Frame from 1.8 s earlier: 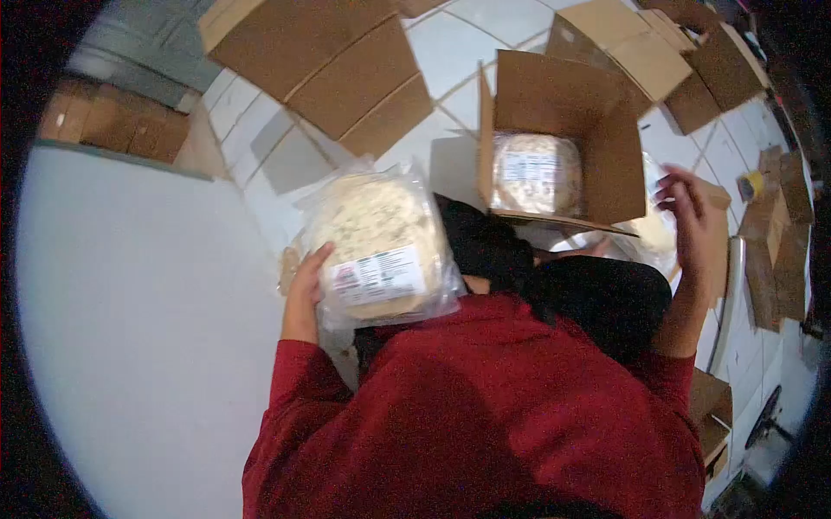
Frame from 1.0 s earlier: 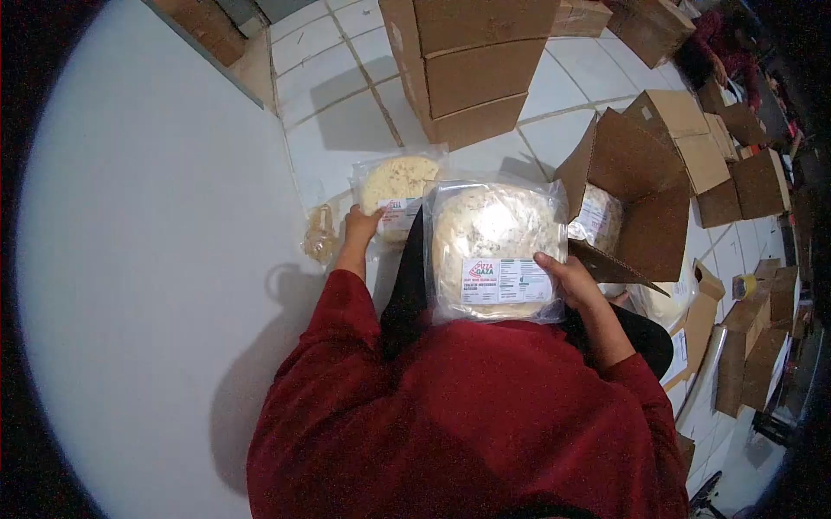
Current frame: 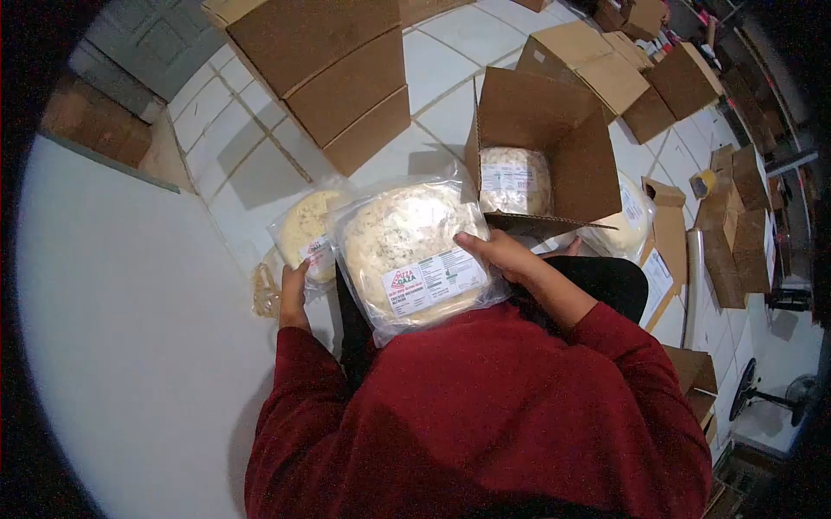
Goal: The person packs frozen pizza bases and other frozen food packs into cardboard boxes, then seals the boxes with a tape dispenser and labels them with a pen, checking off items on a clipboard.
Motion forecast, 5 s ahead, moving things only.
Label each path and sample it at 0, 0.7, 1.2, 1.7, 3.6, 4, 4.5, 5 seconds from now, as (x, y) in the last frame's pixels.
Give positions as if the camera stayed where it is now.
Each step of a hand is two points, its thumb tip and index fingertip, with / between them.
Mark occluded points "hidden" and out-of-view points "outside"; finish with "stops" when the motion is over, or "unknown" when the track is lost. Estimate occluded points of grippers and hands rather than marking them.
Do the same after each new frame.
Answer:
bagged chicken mushroom pizza: (415, 253) (417, 255) (418, 255) (422, 251) (405, 257) (405, 261) (483, 203) (410, 263)
left hand: (307, 261)/(300, 260) (290, 246)/(277, 245) (323, 226)/(340, 235) (326, 221)/(341, 220) (347, 266)/(343, 254) (322, 260)/(340, 241) (310, 252)/(328, 245) (284, 242)/(296, 245)
right hand: (459, 238)/(461, 241) (465, 232)/(464, 240) (465, 231)/(456, 236) (459, 237)/(457, 230) (540, 164)/(542, 169) (454, 263)/(470, 222) (527, 208)/(529, 160) (458, 258)/(456, 241)

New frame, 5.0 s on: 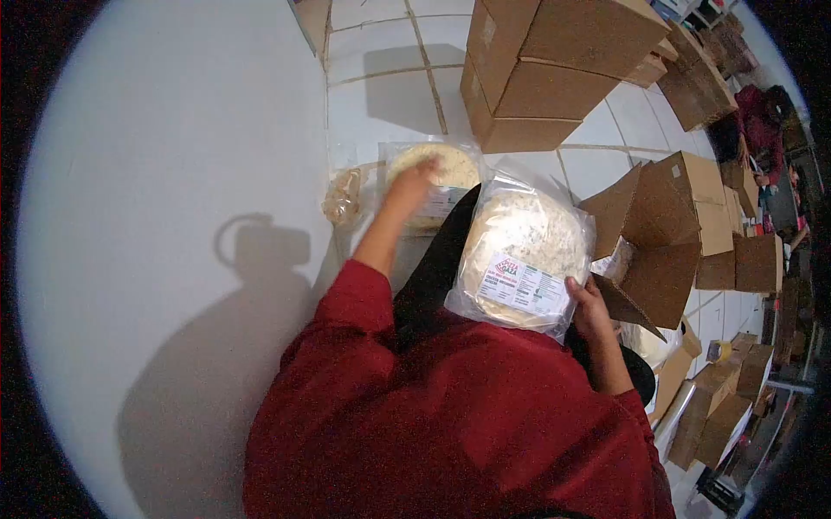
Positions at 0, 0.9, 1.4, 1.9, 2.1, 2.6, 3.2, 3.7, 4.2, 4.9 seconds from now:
bagged chicken mushroom pizza: (523, 257) (536, 249) (528, 257) (514, 244) (503, 247) (431, 189) (430, 175) (478, 177) stops
bagged pale pizza with reddish specks: (432, 184) (457, 183) (443, 184) (469, 174) (469, 174) hidden hidden hidden hidden hidden
bagged pizza with brown topping: hidden hidden hidden hidden hidden (503, 246) (696, 265) (605, 262) stops
open cardboard packing box: (640, 244) (640, 244) (640, 244) (640, 244) (640, 244) (640, 244) (640, 244) (640, 244) (640, 244) (628, 258)
black pen: hidden hidden hidden hidden hidden hidden hidden hidden (632, 393) (661, 406)
left hand: (436, 162)/(434, 173) (436, 196)/(421, 185) (416, 186)/(395, 176) (483, 204)/(485, 196) (470, 202)/(474, 189) (402, 176)/(405, 169) (409, 160)/(402, 150) (628, 163)/(634, 148) (695, 237)/(710, 229) (618, 252)/(629, 239)
right hand: (571, 279)/(569, 266) (572, 272)/(570, 261) (583, 268)/(579, 255) (636, 266)/(639, 245) (594, 273)/(608, 239) (580, 259)/(574, 251) (738, 281)/(739, 274) (722, 332)/(722, 329) (600, 415)/(601, 416) (654, 414)/(653, 415)

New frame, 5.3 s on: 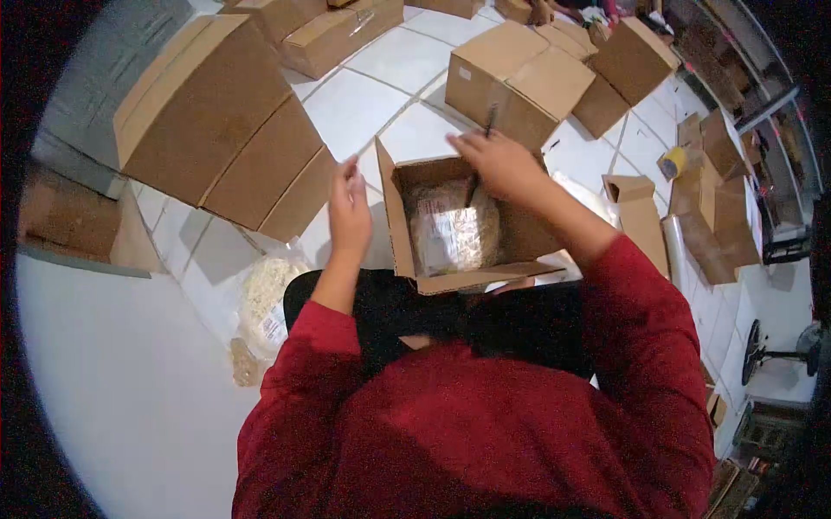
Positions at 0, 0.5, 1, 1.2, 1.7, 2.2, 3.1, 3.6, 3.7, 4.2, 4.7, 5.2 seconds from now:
black pen: (480, 156) (466, 170) (445, 143) (448, 166) (445, 160) (445, 166) (446, 166) (454, 164) (451, 165) (443, 167) stops
left hand: (368, 179)/(359, 158) (419, 212)/(397, 189) (445, 231)/(426, 202) (441, 236)/(428, 208) (437, 243)/(431, 219) (434, 244)/(432, 223) (433, 247)/(433, 223) (433, 245)/(432, 220) (434, 244)/(434, 222) (438, 240)/(433, 214) (438, 247)/(429, 220) (437, 248)/(430, 225)
right hand: (490, 165)/(456, 138) (460, 183)/(473, 174) (435, 128)/(429, 132) (427, 156)/(427, 155) (415, 165)/(421, 159) (418, 171)/(424, 171) (420, 170)/(425, 170) (426, 166)/(432, 167) (423, 168)/(429, 169) (417, 168)/(424, 171) stops

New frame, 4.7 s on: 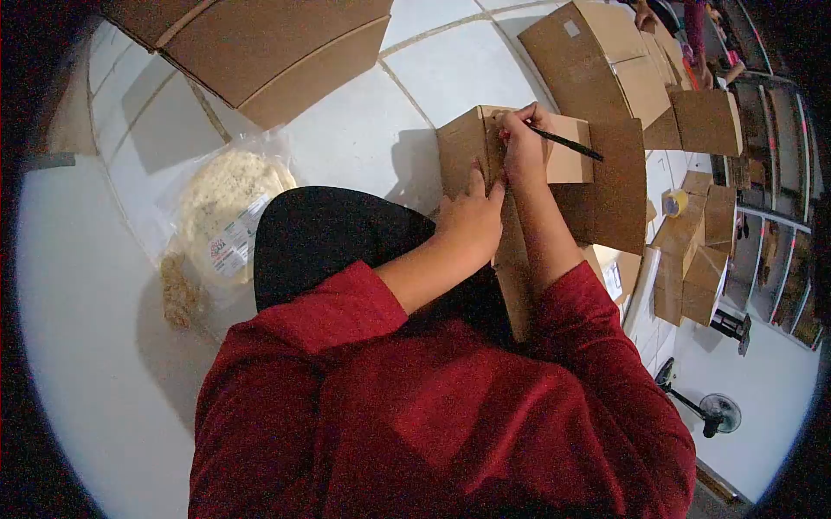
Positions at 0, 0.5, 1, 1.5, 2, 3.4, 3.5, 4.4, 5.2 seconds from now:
open cardboard packing box: (532, 196) (533, 196) (533, 195) (533, 195) (533, 196) (539, 197) (542, 199) (580, 201) (573, 200)
black pen: (554, 138) (551, 137) (554, 139) (555, 139) (556, 138) (566, 144) (587, 152) (473, 302) (655, 332)
left hand: (493, 216)/(493, 178) (493, 218)/(491, 185) (493, 216)/(491, 181) (494, 218)/(491, 185) (495, 217)/(491, 184) (494, 216)/(497, 180) (496, 218)/(499, 176) (551, 121)/(501, 57) (214, 245)/(186, 256)
right hand: (505, 114)/(516, 122) (502, 117)/(511, 123) (504, 115)/(512, 123) (504, 115)/(513, 124) (505, 117)/(514, 123) (526, 116)/(535, 121) (550, 122)/(561, 128) (494, 282)/(493, 236) (658, 312)/(650, 283)

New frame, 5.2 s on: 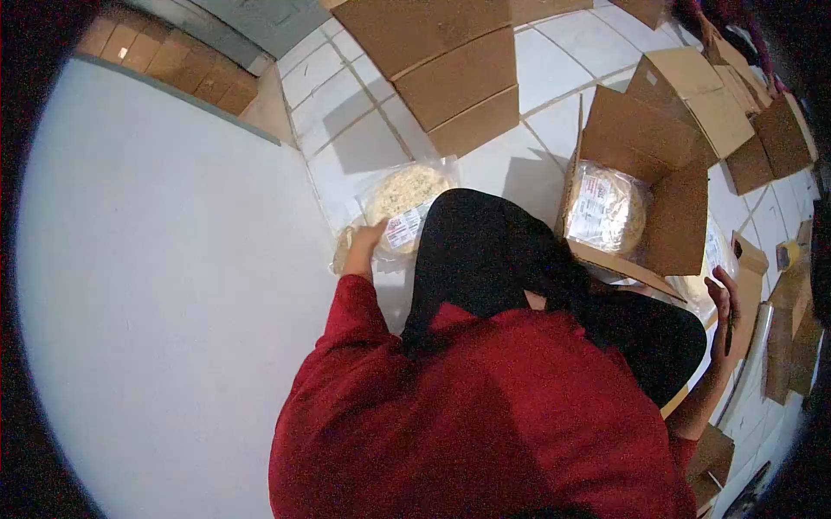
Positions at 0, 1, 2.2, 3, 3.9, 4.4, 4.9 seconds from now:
bagged chicken mushroom pizza: (406, 208) (580, 129) (616, 209) hidden hidden hidden hidden
bagged pale pizza with reddish specks: hidden hidden (420, 158) (638, 193) hidden hidden hidden
open cardboard packing box: (634, 192) hidden (637, 201) (636, 199) (635, 223) (634, 218) (631, 213)
black pen: (727, 318) (751, 215) (615, 320) (704, 189) (618, 205) (640, 164) (628, 161)
left hand: (391, 223)/(365, 230) (490, 129)/(479, 86) (397, 186)/(373, 163) (578, 169)/(565, 137) (605, 204)/(595, 169) (601, 230)/(597, 202) (599, 240)/(599, 216)
right hand: (723, 288)/(719, 270) (694, 158)/(678, 135) (600, 304)/(608, 270) (687, 185)/(694, 177) (633, 195)/(633, 184) (607, 141)/(612, 142) (594, 152)/(600, 157)

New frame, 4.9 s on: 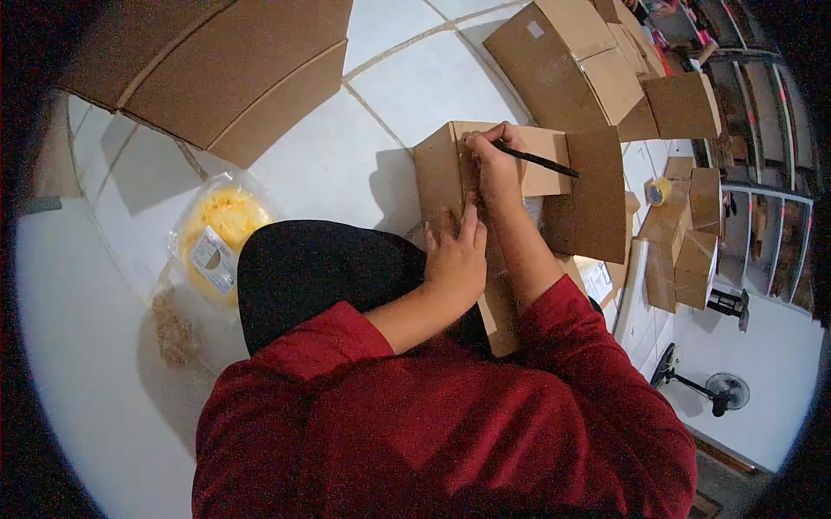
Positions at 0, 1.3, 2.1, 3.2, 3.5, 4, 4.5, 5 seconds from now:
right hand: (472, 141)/(481, 147) (475, 135)/(487, 144) (481, 138)/(490, 145) (487, 139)/(494, 145) (485, 137)/(493, 145) (489, 137)/(498, 145) (490, 135)/(501, 142) (477, 143)/(488, 150)

